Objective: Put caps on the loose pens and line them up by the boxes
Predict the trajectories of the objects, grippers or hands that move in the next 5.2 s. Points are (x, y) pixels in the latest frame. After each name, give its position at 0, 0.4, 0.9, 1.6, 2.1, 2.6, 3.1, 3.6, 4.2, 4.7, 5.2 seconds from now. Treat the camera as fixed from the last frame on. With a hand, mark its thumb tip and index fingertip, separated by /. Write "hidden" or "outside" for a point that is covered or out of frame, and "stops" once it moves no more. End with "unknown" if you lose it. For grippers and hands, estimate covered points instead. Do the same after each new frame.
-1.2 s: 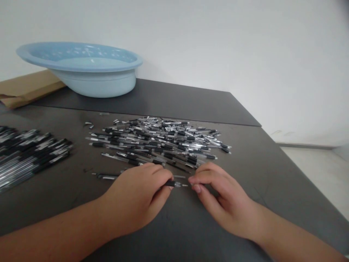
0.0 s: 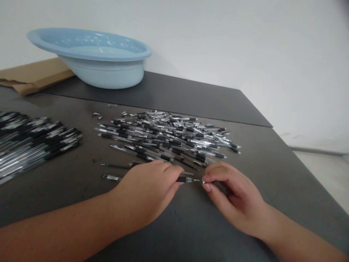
silver pen tip cone: (203, 182) (203, 182) (193, 185) (194, 185) (194, 185) (193, 187) (190, 187) (195, 187) (193, 186) (189, 188) (190, 186)
left hand: (177, 181)/(179, 178) (177, 183)/(178, 180) (178, 185)/(179, 181) (179, 186)/(179, 181) (179, 187)/(179, 182) (180, 188)/(180, 184) (179, 188)/(179, 185) (185, 193)/(182, 191) (182, 189)/(177, 193) (179, 191)/(172, 196) (179, 189)/(173, 194)
right hand: (207, 188)/(203, 184) (206, 188)/(202, 185) (200, 193)/(195, 191) (194, 192)/(192, 184) (194, 194)/(191, 184) (193, 195)/(189, 191) (194, 192)/(190, 193) (196, 194)/(190, 193) (196, 192)/(188, 190) (200, 128)/(195, 127) (203, 131)/(195, 129)

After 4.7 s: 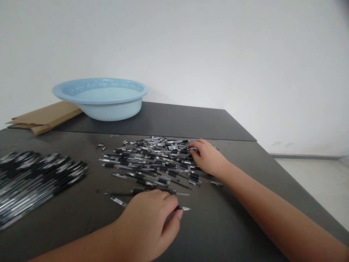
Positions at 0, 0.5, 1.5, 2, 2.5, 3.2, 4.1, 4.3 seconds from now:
clear pen with black grip: (153, 205) (153, 204) (154, 203) (155, 195) (167, 190) (170, 192) (176, 201) (176, 204)
silver pen tip cone: (187, 209) (187, 207) (186, 204) (185, 191) (185, 186) hidden hidden hidden
clear and black pen cap: hidden hidden hidden (193, 162) (192, 185) (189, 188) (194, 200) (194, 203)
left hand: (177, 212)/(172, 219) (177, 211)/(173, 217) (177, 209)/(172, 215) (176, 197)/(178, 195) (173, 194)/(181, 184) (176, 197)/(182, 188) (181, 205)/(169, 212) (183, 211)/(170, 212)
right hand: (192, 150)/(188, 149) (196, 152)/(189, 151) (193, 153)/(191, 153) (192, 164)/(191, 162) (198, 187)/(194, 184) (197, 193)/(192, 190) (201, 202)/(194, 196) (200, 203)/(195, 202)

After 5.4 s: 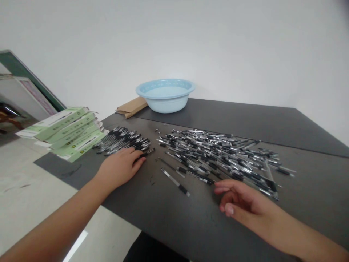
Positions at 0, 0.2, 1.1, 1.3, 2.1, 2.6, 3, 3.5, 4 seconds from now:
clear pen with black grip: (176, 182) (176, 182) (176, 182) (176, 182) (216, 181) (252, 171) (253, 173) (256, 173) (253, 176)
thin black ink refill: (171, 167) (171, 167) hidden hidden hidden (203, 166) (209, 170) stops
left hand: (144, 159)/(142, 157) (142, 154)/(138, 155) (191, 174)/(189, 173) (204, 178)/(200, 176) (196, 173)/(193, 175) (193, 165)/(198, 166) (193, 166)/(200, 170) (192, 164)/(198, 168) (193, 168)/(201, 173)
right hand: (225, 204)/(215, 191) (225, 207)/(215, 193) (223, 204)/(212, 193) (225, 195)/(218, 186) (234, 192)/(222, 183) (239, 183)/(237, 176) (237, 177)/(243, 176) (241, 179)/(247, 178) (236, 182)/(241, 180)

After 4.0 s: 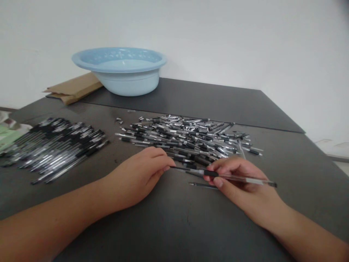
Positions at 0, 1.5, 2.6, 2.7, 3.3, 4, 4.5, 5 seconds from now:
clear pen with black grip: (238, 178) (164, 163) (150, 180) (149, 180) (146, 179) (149, 180) (150, 176) (157, 175)
silver pen tip cone: hidden hidden hidden hidden hidden hidden (184, 133) (184, 180)
left hand: (164, 168)/(175, 172) (167, 176)/(174, 171) (172, 190)/(169, 185) (172, 189)/(169, 185) (171, 187)/(167, 185) (171, 185)/(166, 185) (173, 188)/(165, 182) (179, 184)/(181, 181)
right hand: (215, 181)/(221, 178) (220, 175)/(215, 156) (168, 118)/(166, 118) (168, 119)/(166, 119) (165, 123)/(167, 119) (159, 121)/(162, 119) (183, 139)/(184, 138) (188, 187)/(181, 183)

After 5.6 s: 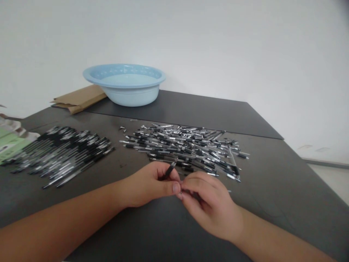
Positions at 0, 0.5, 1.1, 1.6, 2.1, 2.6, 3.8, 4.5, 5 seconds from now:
clear pen with black grip: (167, 173) (167, 174) (171, 177) (175, 178) (175, 180) (176, 181) (175, 184) (176, 185) (178, 190)
silver pen tip cone: (188, 176) (191, 175) (184, 178) (188, 179) (185, 181) (187, 182) (185, 185) (186, 185) (187, 192)
left hand: (185, 190)/(178, 191) (177, 180)/(177, 182) (176, 182)/(180, 180) (176, 182)/(178, 183) (176, 184)/(176, 187) (178, 184)/(178, 186) (177, 188)/(177, 187) (177, 189)/(178, 189) (178, 194)/(178, 193)
right hand: (182, 196)/(177, 192) (193, 181)/(191, 177) (188, 184)/(184, 181) (186, 185)/(184, 180) (190, 186)/(183, 183) (189, 187)/(183, 184) (191, 191)/(184, 187) (190, 193)/(185, 187) (191, 197)/(185, 196)

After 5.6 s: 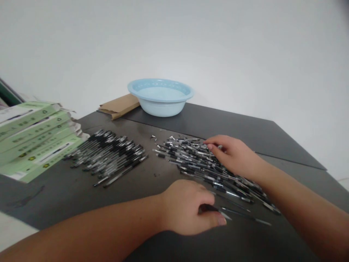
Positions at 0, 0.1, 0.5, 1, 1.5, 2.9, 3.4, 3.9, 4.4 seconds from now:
clear pen with black grip: (207, 208) (206, 208) (207, 207) (206, 194) (210, 189) (211, 199) (210, 192) (211, 191) (188, 186)
silver pen tip cone: (228, 218) (227, 216) (227, 215) (222, 197) (222, 191) hidden hidden hidden hidden
clear and black pen cap: hidden hidden hidden (204, 140) (234, 189) (230, 203) (229, 192) (233, 191) (206, 179)
left hand: (227, 225)/(207, 214) (226, 223)/(204, 214) (223, 221)/(203, 213) (217, 202)/(209, 202) (212, 194)/(214, 195) (211, 180)/(208, 180) (220, 202)/(222, 194) (218, 199)/(221, 191) (195, 190)/(192, 185)
right hand: (209, 146)/(203, 144) (196, 138)/(192, 139) (180, 137)/(181, 132) (207, 141)/(204, 139) (233, 194)/(233, 189) (232, 207)/(235, 209) (233, 197)/(234, 195) (242, 199)/(237, 186) (233, 212)/(227, 184)

